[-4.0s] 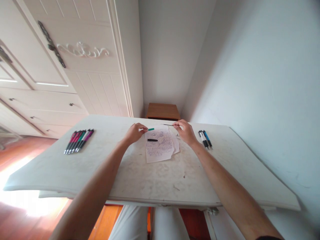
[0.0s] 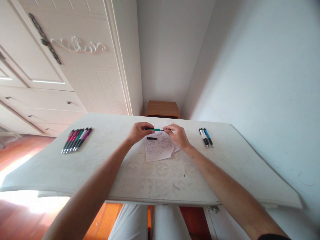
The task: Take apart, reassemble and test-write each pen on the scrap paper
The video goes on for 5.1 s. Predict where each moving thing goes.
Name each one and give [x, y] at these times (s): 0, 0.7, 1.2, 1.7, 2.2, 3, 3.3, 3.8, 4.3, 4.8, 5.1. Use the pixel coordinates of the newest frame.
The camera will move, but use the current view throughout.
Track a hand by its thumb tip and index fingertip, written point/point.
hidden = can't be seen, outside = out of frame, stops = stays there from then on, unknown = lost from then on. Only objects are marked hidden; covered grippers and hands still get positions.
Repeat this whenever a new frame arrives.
green pen barrel: [154, 129] [154, 131] [151, 134] [147, 130] [146, 130] [146, 131] hidden hidden hidden hidden hidden
thin ink refill: [162, 129] [161, 131] [159, 133] [156, 127] [155, 127] [157, 128] [160, 130] [161, 131] [161, 131] stops
small pen spring: hidden hidden hidden hidden hidden hidden [170, 128] [167, 130] [166, 130] [165, 131] hidden
left hand: [155, 131]/[154, 128] [153, 132]/[158, 129] [156, 134]/[158, 134] [151, 129]/[154, 129] [151, 129]/[154, 128] [151, 130]/[155, 129] [154, 131]/[157, 129] [155, 132]/[157, 130] [155, 132]/[158, 131] [156, 133]/[158, 132] [158, 134]/[160, 133]
right hand: [165, 129]/[162, 130] [163, 132]/[160, 129] [160, 134]/[158, 128] [180, 117]/[179, 115] [178, 133]/[181, 134] [177, 133]/[177, 135] [171, 131]/[170, 130] [170, 132]/[167, 132] [168, 131]/[166, 132] [167, 132]/[165, 133] [165, 134]/[163, 135]

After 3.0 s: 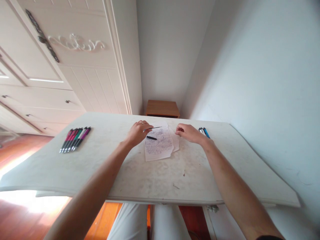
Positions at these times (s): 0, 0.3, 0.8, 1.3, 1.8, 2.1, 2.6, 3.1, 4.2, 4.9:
thin ink refill: [157, 127] [159, 129] [161, 130] [161, 130] [161, 131] [161, 133] [161, 133] [161, 133] [155, 124] [155, 122]
small pen spring: hidden [170, 127] [167, 130] [166, 130] [165, 131] hidden hidden hidden hidden hidden
left hand: [151, 129]/[154, 128] [154, 130]/[156, 129] [155, 131]/[157, 130] [155, 132]/[157, 130] [155, 132]/[158, 131] [157, 134]/[160, 132] [158, 135]/[162, 135] [158, 135]/[162, 135] [150, 126]/[153, 124] [150, 125]/[152, 124]
right hand: [176, 133]/[177, 134] [170, 130]/[170, 129] [169, 131]/[166, 132] [168, 131]/[165, 132] [167, 131]/[165, 133] [165, 134]/[162, 135] [163, 134]/[159, 130] [164, 134]/[159, 130] [164, 130]/[162, 129] [158, 138]/[156, 137]

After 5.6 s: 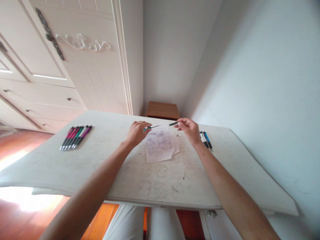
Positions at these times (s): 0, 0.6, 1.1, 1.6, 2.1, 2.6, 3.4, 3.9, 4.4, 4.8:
green pen barrel: [146, 129] [147, 130] [148, 131] [152, 132] [152, 134] [153, 129] [157, 126] stops
black pen grip section: [174, 123] [168, 126] [167, 127] [161, 131] [161, 132] [164, 129] [166, 127] stops
left hand: [151, 129]/[152, 126] [152, 130]/[154, 128] [153, 131]/[154, 128] [156, 133]/[159, 128] [157, 134]/[160, 129] [159, 130]/[155, 123] [157, 126]/[157, 125] [155, 122]/[151, 116] [156, 123]/[153, 119] [155, 123]/[154, 125]
right hand: [178, 122]/[177, 122] [172, 126]/[171, 125] [171, 126]/[170, 126] [166, 131]/[165, 130] [165, 131]/[165, 130] [167, 129]/[168, 128] [169, 126]/[169, 128] stops

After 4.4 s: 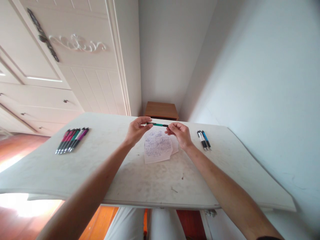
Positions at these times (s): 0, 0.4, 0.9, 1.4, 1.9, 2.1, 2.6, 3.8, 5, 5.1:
left hand: [153, 124]/[151, 120] [153, 123]/[152, 125] [153, 124]/[152, 126] [152, 122]/[152, 127] [151, 121]/[151, 128] [154, 126]/[152, 121] [154, 128]/[154, 125] [155, 124]/[155, 128] [155, 127]/[155, 125] [152, 125]/[153, 123]
right hand: [169, 125]/[169, 127] [169, 126]/[168, 128] [169, 126]/[168, 129] [168, 126]/[168, 129] [170, 125]/[169, 128] [170, 125]/[169, 128] [168, 126]/[168, 130] [168, 126]/[169, 129] [174, 124]/[172, 130] [181, 120]/[177, 125]

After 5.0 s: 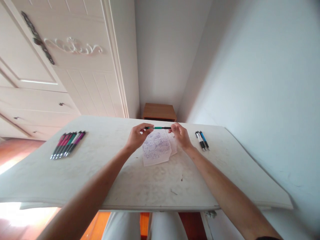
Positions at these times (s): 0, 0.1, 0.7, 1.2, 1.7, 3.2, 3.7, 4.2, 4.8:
black pen grip section: [167, 128] [168, 125] [167, 125] [166, 130] [165, 132] [165, 128] [161, 123] [163, 128] [163, 129]
silver pen tip cone: hidden [174, 137] [174, 137] hidden hidden hidden [174, 137] [171, 129] [170, 130]
left hand: [153, 129]/[154, 127] [151, 127]/[151, 125] [150, 127]/[151, 125] [153, 130]/[154, 129] [155, 133]/[155, 130] [152, 128]/[152, 126] [148, 123]/[147, 122] [151, 126]/[150, 127] [152, 126]/[151, 127]
right hand: [172, 125]/[171, 131] [180, 121]/[175, 127] [170, 128]/[169, 125] [166, 131]/[164, 131] [166, 131]/[164, 132] [168, 129]/[164, 126] [173, 137]/[171, 134] [172, 130]/[170, 128] [170, 129]/[169, 128]

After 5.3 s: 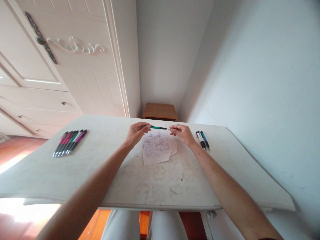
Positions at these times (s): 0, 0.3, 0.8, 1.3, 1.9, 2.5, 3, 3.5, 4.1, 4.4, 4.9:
left hand: [152, 126]/[151, 127] [152, 126]/[151, 127] [152, 126]/[151, 127] [152, 128]/[152, 126] [151, 130]/[152, 126] [150, 125]/[149, 121] [149, 128]/[151, 119] [149, 127]/[152, 128] [150, 125]/[153, 128] [152, 130]/[153, 126] [153, 131]/[153, 125]

